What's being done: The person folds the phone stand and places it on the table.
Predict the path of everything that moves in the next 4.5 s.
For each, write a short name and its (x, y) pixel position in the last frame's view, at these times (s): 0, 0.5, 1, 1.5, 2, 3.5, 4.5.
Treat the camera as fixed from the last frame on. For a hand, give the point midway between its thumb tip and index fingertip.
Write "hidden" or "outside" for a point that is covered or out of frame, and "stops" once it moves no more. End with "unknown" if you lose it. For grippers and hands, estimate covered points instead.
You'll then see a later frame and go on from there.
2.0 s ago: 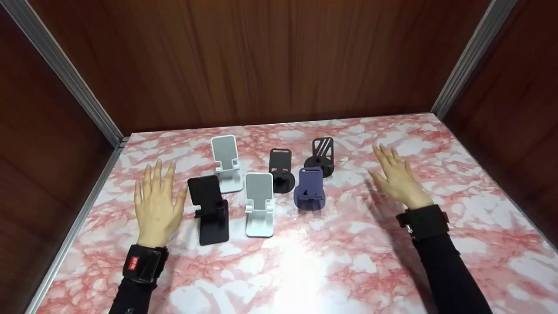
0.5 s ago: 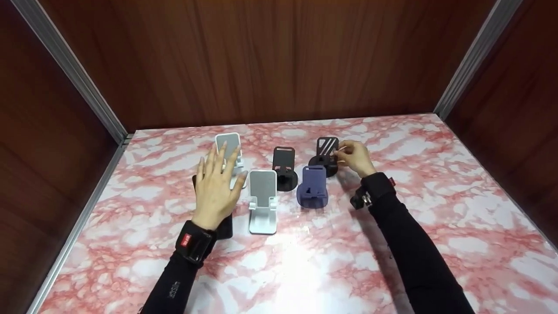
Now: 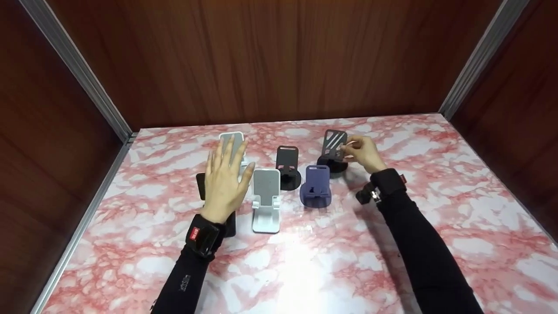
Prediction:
black phone stand with diagonal slots: (333, 151) (334, 129) (316, 130) (300, 139) (291, 148) (287, 151) (288, 155)
left hand: (255, 149) (265, 143) (271, 140) (274, 147) (279, 155) stops
right hand: (345, 144) (348, 124) (334, 125) (319, 132) (308, 141) (308, 150) (308, 156)

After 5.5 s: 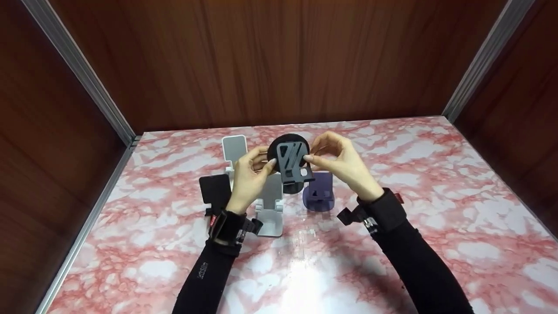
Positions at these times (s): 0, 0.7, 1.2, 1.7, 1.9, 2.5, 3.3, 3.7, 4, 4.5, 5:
black phone stand with diagonal slots: (290, 158) (293, 158) (294, 162) (294, 163) (294, 164) (294, 165) (294, 166) (294, 164) (294, 164) (297, 166) (305, 167)
left hand: (280, 153) (282, 154) (289, 158) (290, 160) (290, 160) (291, 161) (291, 161) (290, 160) (290, 160) (290, 157) (286, 148)

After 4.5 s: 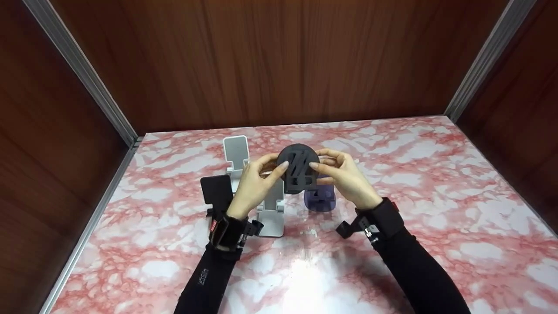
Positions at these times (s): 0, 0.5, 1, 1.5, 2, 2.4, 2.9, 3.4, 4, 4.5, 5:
black phone stand with diagonal slots: (298, 167) (307, 167) (318, 167) (336, 163) (362, 158) (374, 161) (372, 164) (371, 166) stops
left hand: (291, 157) (287, 148) (280, 155) (262, 159) (242, 163) (227, 164) (220, 164) unknown
right hand: (314, 158) (321, 157) (332, 157) (348, 155) (374, 151) (385, 155) (386, 155) (384, 158) (382, 166) (380, 157) (368, 150)

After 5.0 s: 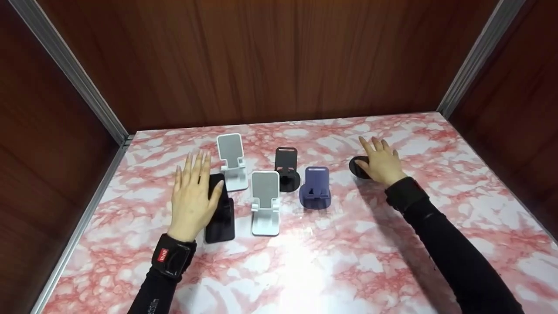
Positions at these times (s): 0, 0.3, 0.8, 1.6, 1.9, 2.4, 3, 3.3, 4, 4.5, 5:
purple phone stand: (316, 188) (316, 188) (316, 188) (316, 188) (316, 187) (325, 181) (332, 175) (330, 177) (324, 177) stops
left hand: (220, 165) (229, 169) (253, 180) (270, 188) unknown
right hand: (363, 147) (357, 153) (340, 156) (330, 172) (330, 172) (341, 163) (349, 157) (346, 159) (343, 163) stops

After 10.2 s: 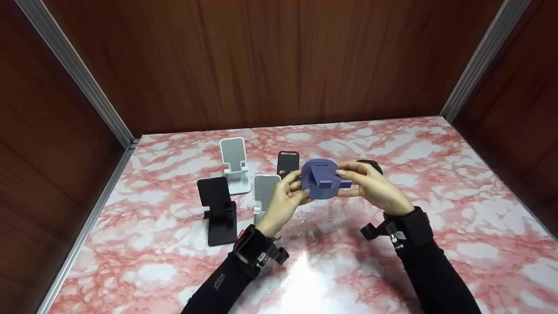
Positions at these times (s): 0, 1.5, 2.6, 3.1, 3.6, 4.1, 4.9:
right hand: (338, 169) (332, 178) stops

